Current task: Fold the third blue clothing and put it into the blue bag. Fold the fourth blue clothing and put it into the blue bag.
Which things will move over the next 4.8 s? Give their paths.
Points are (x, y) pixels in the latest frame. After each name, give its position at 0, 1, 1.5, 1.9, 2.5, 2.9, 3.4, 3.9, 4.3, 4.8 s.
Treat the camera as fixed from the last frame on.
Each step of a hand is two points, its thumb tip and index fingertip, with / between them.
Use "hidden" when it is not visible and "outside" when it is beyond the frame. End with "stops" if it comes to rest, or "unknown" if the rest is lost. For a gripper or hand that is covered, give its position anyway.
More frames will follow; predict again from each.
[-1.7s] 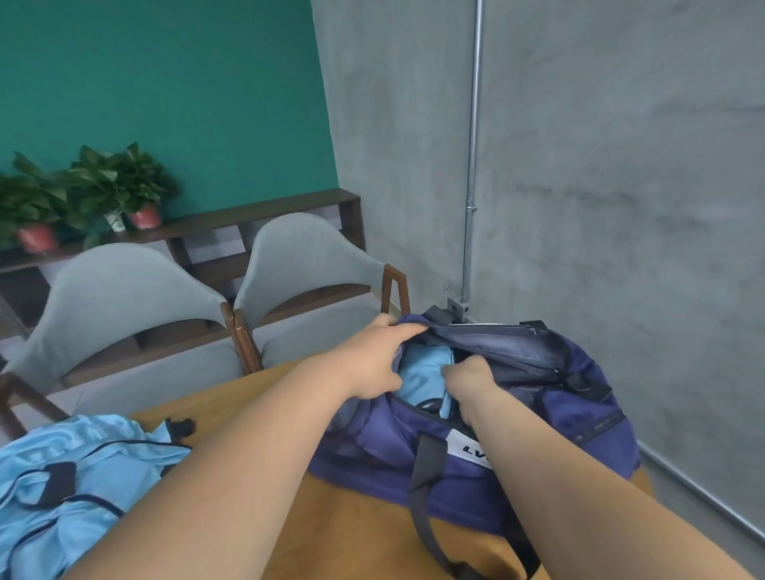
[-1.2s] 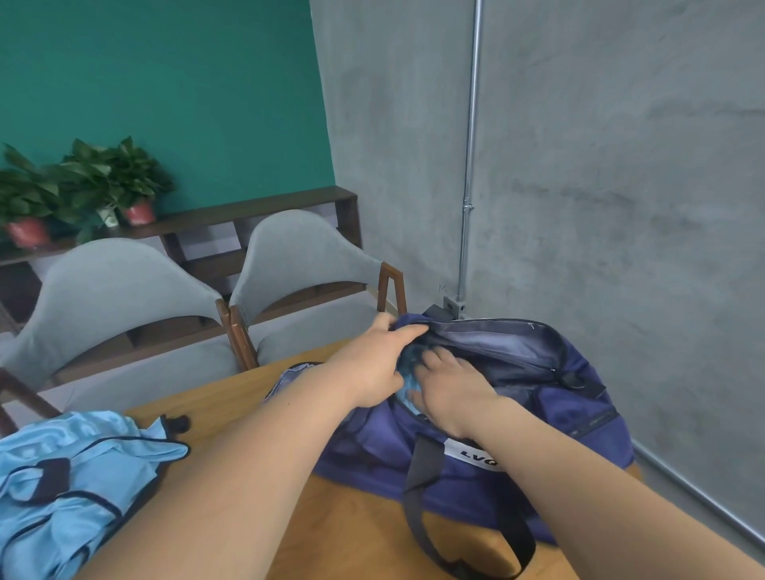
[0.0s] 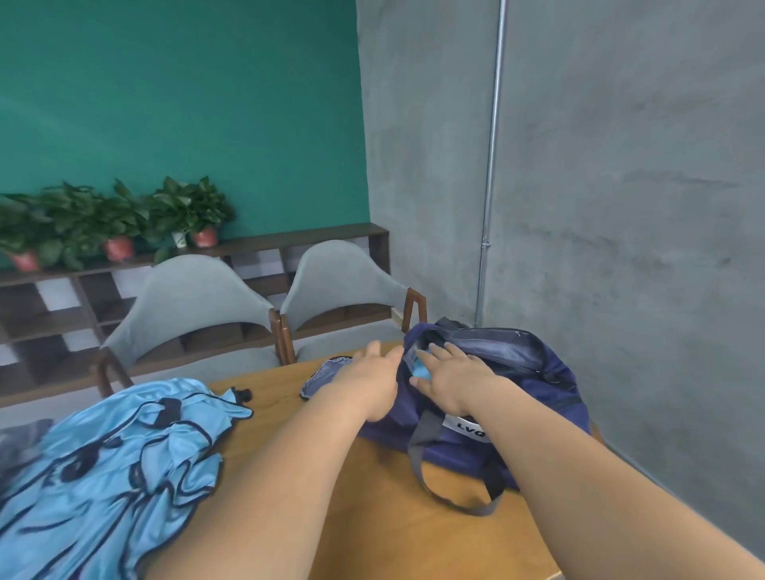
light blue sports bib with black trim: (161, 419) (161, 419) (161, 419) (161, 419) (149, 431) (205, 389) (320, 446) (337, 521) (356, 520) (363, 494)
left hand: (383, 381)/(399, 343) (191, 537)/(193, 478) (128, 520)/(113, 516) (136, 503)/(116, 478) (137, 506)/(118, 484) (125, 452)/(69, 422) (134, 396)/(134, 390) (245, 479)/(245, 449) (264, 481)/(247, 445) (282, 475)/(265, 444)
right hand: (412, 375)/(420, 348) (228, 511)/(230, 460) (157, 479)/(159, 457) (127, 436)/(131, 398) (139, 405)/(147, 405) (193, 323)/(194, 332) (312, 357)/(316, 371) (253, 512)/(256, 463) (313, 459)/(322, 435) (323, 436)/(334, 409)

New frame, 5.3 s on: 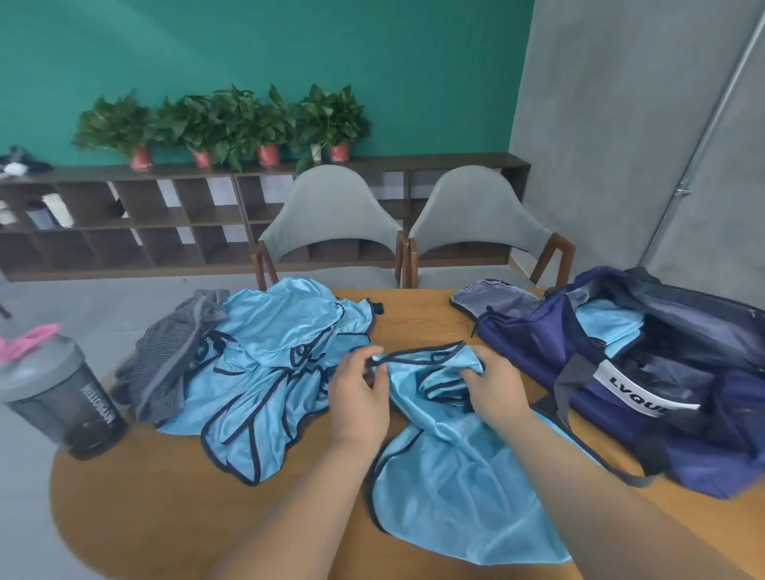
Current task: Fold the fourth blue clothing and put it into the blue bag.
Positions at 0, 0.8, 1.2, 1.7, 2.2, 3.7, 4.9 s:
light blue sports bib with black trim: (460, 454) (424, 392) (415, 402) (413, 399) (423, 383) (434, 384) (410, 373)
left hand: (383, 365)/(383, 348) (386, 306)/(377, 267) (385, 406)/(378, 373) (374, 433)/(380, 410) (404, 490)/(395, 415) (376, 427)/(371, 404) (323, 373)/(320, 378)
right hand: (466, 369)/(454, 357) (459, 281)/(472, 270) (427, 391)/(435, 370) (443, 420)/(442, 399) (437, 417)/(443, 427) (392, 424)/(394, 430) (496, 400)/(487, 393)

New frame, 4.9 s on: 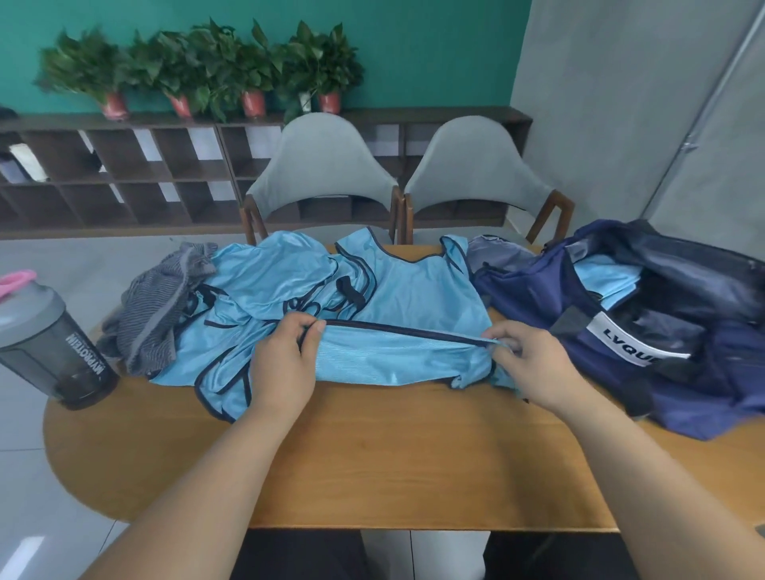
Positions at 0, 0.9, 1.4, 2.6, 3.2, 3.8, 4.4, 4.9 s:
light blue sports bib with black trim: (406, 323) (400, 325) (404, 315) (409, 323) (423, 292) (428, 167) (429, 43) (398, 252)
left hand: (318, 323)/(314, 328) (296, 329)/(294, 331) (288, 325)/(287, 332) (302, 329)/(299, 327) (309, 273)/(303, 274) (221, 44)/(230, 68) outside (198, 31)/(216, 46)
right hand: (491, 350)/(482, 344) (476, 374)/(473, 364) (505, 288)/(506, 303) (514, 335)/(515, 330) (559, 251)/(553, 245) (616, 60)/(627, 65) outside (566, 32)/(570, 27)

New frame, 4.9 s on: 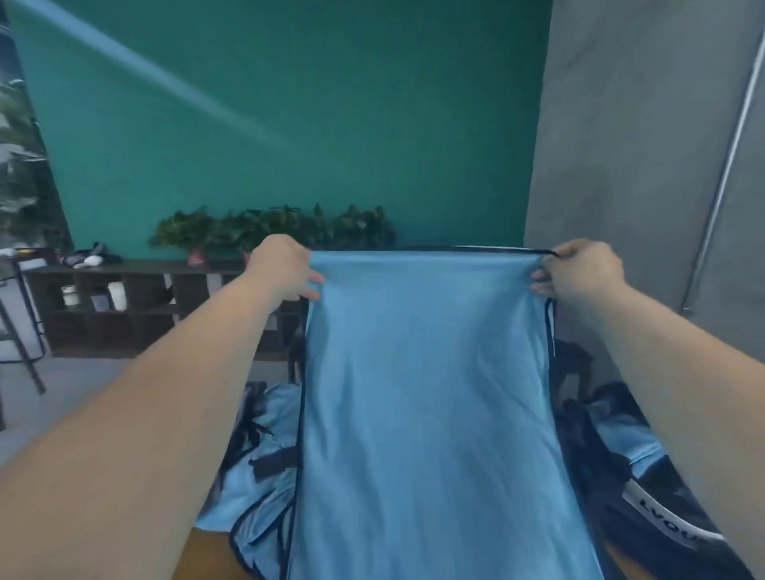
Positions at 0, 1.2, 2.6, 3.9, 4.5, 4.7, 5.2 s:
light blue sports bib with black trim: (430, 413) (421, 453) (422, 477) (439, 564) (433, 538) (437, 577) outside
left hand: (303, 258)/(311, 265) (321, 496)/(321, 499) (287, 518)/(292, 504) (304, 548)/(323, 546) (326, 521)/(330, 498) (320, 550)/(323, 526) (412, 518)/(410, 489)
right hand: (547, 260)/(549, 259) (535, 519)/(537, 512) (574, 535)/(566, 525) (562, 566)/(560, 558) (543, 514)/(526, 499) (558, 552)/(541, 540) (503, 518)/(500, 491)

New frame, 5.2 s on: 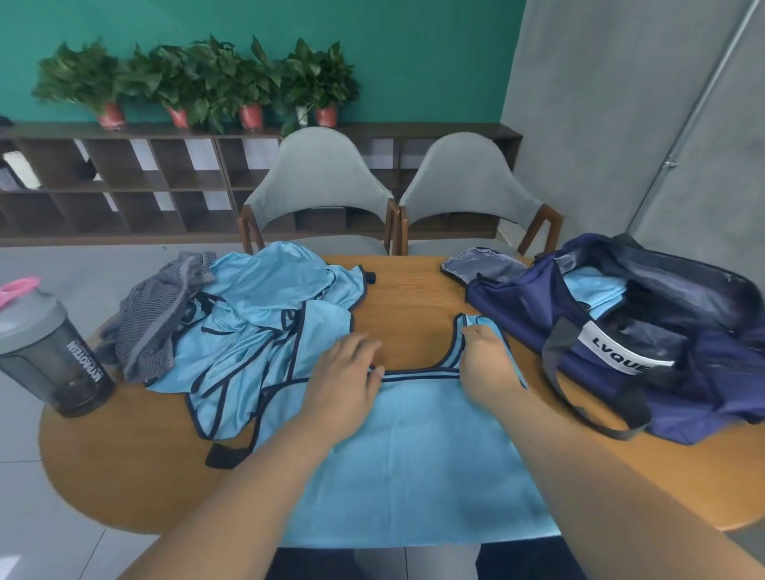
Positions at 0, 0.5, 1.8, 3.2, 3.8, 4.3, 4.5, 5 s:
light blue sports bib with black trim: (406, 437) (406, 432) (398, 434) (409, 450) (412, 427) (403, 406) (398, 395) (401, 427)
left hand: (378, 367)/(377, 342) (379, 371)/(369, 343) (375, 374)/(369, 349) (331, 375)/(323, 378) (304, 328)/(310, 323) (296, 334)/(312, 332) (307, 326)/(314, 313) (311, 377)/(303, 345)
right hand: (466, 361)/(465, 339) (473, 355)/(466, 332) (457, 347)/(449, 312) (496, 367)/(496, 368) (509, 329)/(509, 322) (508, 336)/(487, 325) (494, 337)/(480, 313) (500, 376)/(486, 344)

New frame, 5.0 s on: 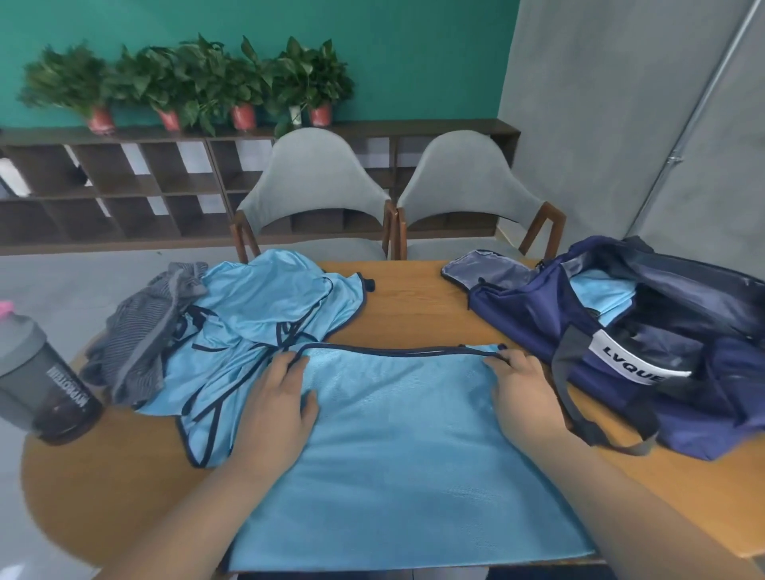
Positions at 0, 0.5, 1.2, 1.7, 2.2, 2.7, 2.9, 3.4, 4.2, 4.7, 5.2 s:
light blue sports bib with black trim: (404, 452) (411, 456) (404, 452) (404, 452) (404, 452) (404, 452) (404, 452) (404, 452) (398, 450) (399, 455) (430, 457)
left hand: (308, 396)/(298, 362) (283, 364)/(295, 354) (369, 396)/(346, 359) (366, 399)/(348, 361) (361, 439)/(335, 395) (344, 444)/(323, 398) (397, 469)/(380, 414) (521, 496)/(514, 460) (558, 546)/(567, 522) (546, 545)/(563, 535) (595, 525)/(598, 505)
right hand: (506, 389)/(490, 355) (516, 359)/(503, 342) (451, 378)/(452, 356) (459, 391)/(474, 361) (409, 453)/(420, 409) (459, 453)/(466, 420) (444, 463)/(450, 424) (502, 380)/(490, 354) (503, 366)/(506, 353) (505, 375)/(507, 348) (541, 346)/(553, 346)

